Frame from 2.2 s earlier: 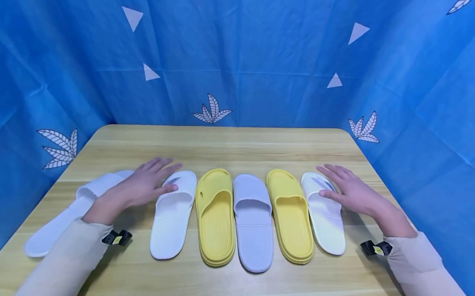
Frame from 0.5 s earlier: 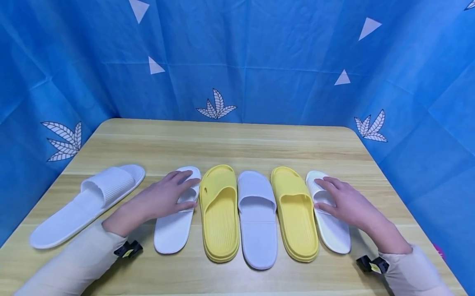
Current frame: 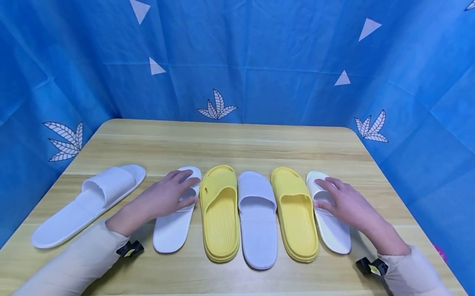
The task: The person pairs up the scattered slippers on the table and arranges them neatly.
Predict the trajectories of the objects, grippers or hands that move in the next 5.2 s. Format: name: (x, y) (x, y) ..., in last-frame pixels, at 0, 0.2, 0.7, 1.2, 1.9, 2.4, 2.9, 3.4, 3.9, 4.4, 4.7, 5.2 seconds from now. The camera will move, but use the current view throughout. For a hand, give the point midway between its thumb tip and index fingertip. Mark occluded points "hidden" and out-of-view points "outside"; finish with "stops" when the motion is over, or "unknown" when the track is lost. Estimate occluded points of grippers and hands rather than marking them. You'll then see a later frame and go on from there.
small white slipper: (177, 208) (176, 207) (176, 205) (175, 204) (176, 201) (175, 195) (181, 188) (187, 181) (191, 174) (196, 167) (199, 163) (206, 157)
small white slipper: (329, 211) (329, 211) (329, 211) (330, 210) (332, 208) (331, 206) (329, 199) (327, 193) (325, 187) (320, 179) (316, 175) (310, 169)
left hand: (195, 191) (195, 189) (195, 188) (194, 187) (194, 184) (194, 178) (198, 173) (204, 167) (209, 163) (213, 156) (216, 153) (221, 148)
right hand: (313, 194) (313, 192) (313, 187) (313, 188) (310, 189) (310, 188) (308, 182) (306, 177) (306, 171) (301, 164) (299, 160) (294, 154)

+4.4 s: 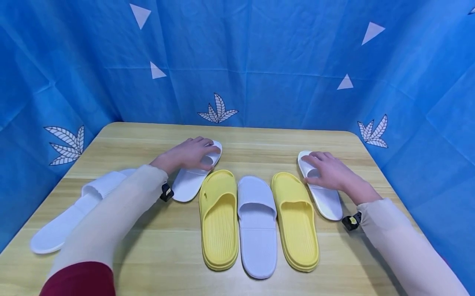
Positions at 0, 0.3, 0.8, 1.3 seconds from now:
small white slipper: (196, 171) (200, 167) (206, 161) (212, 152)
small white slipper: (321, 185) (317, 181) (311, 174) (308, 169)
left hand: (214, 160) (216, 157) (222, 152) (227, 143)
right hand: (302, 169) (300, 165) (295, 158) (292, 155)

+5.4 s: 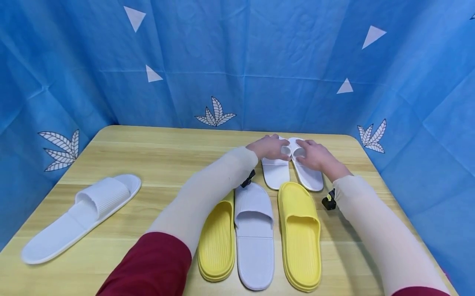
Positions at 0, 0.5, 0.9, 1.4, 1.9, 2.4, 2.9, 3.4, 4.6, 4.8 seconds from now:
yellow slipper: (217, 228) (217, 228) (217, 228) (217, 228) (217, 228) (217, 228) (216, 226) (209, 227) (199, 227) (199, 227)
yellow slipper: (301, 235) (301, 235) (301, 235) (301, 235) (301, 235) (301, 235) (300, 237) (301, 239) (307, 246) (308, 246)
left hand: (287, 150) (286, 149) (279, 150) (272, 158) (259, 171) (243, 185) (232, 202) (222, 205) stops
right hand: (294, 149) (297, 146) (298, 148) (298, 153) (295, 164) (290, 180) (292, 199) (293, 210) (286, 221) (285, 222)

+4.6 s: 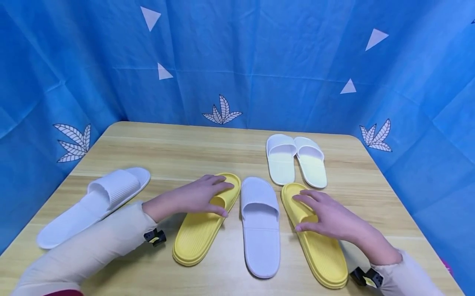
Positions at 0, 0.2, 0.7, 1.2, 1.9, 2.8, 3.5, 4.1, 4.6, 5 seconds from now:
yellow slipper: (206, 219) (206, 219) (206, 219) (206, 219) (206, 217) (202, 209) (204, 201) (204, 195) (205, 189) (206, 185)
yellow slipper: (314, 235) (315, 235) (315, 235) (315, 235) (314, 235) (315, 228) (305, 211) (300, 199) (296, 190) (287, 184)
left hand: (228, 200) (228, 201) (229, 202) (228, 200) (225, 206) (222, 201) (221, 192) (221, 185) (222, 179) (222, 175)
right hand: (292, 213) (291, 214) (289, 214) (291, 212) (292, 217) (294, 213) (285, 199) (279, 188) (277, 179) (268, 174)

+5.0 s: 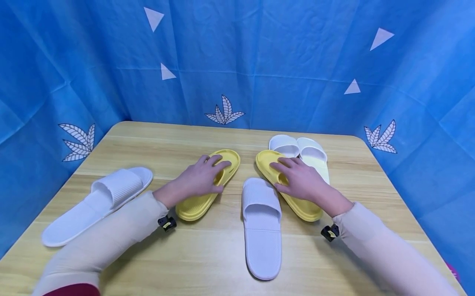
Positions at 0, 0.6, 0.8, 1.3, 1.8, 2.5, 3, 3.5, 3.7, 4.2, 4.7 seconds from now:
yellow slipper: (208, 185) (208, 179) (208, 177) (208, 171) (207, 166) (210, 159) (214, 157) (216, 155) (216, 155) (218, 156) (221, 155)
yellow slipper: (289, 185) (277, 176) (273, 173) (265, 166) (260, 161) (252, 156) (253, 153) stops
left hand: (224, 176) (223, 169) (222, 167) (222, 160) (220, 154) (223, 148) (226, 144) (224, 142) (225, 141) (227, 142) (229, 141)
right hand: (270, 175) (258, 167) (254, 164) (246, 155) (241, 149) (239, 143) (242, 139) (242, 140) stops

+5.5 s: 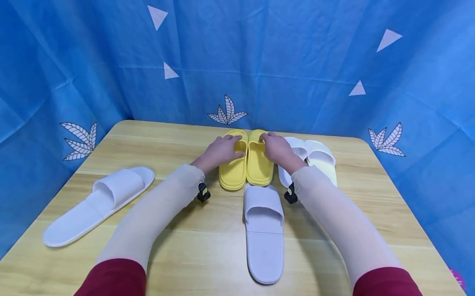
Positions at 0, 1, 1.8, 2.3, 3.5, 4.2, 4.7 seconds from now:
lavender ribbed slipper: (264, 231) (264, 231) (264, 231) (264, 231) (284, 242) stops
left hand: (240, 145) (241, 147) (240, 153) (241, 155) (235, 156) (216, 162) (201, 169)
right hand: (261, 143) (262, 150) (253, 177) (253, 201) (265, 215) (261, 218) (258, 219)

